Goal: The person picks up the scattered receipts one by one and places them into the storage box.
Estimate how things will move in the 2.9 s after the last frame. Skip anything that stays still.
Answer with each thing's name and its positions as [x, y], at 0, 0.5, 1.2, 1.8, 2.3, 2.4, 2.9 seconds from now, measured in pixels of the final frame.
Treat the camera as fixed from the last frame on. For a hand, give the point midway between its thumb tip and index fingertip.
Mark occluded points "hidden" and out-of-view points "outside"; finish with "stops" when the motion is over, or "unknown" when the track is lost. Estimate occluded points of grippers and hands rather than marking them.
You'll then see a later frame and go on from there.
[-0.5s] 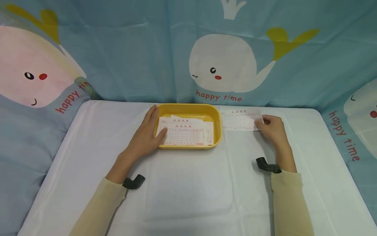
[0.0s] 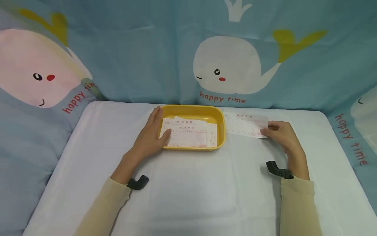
white receipt with red print: [247, 126] [246, 125] [245, 124] [253, 106] [229, 109] [224, 111] hidden
right hand: [259, 128] [260, 125] [257, 126] [268, 113] [246, 115] [241, 116] unknown

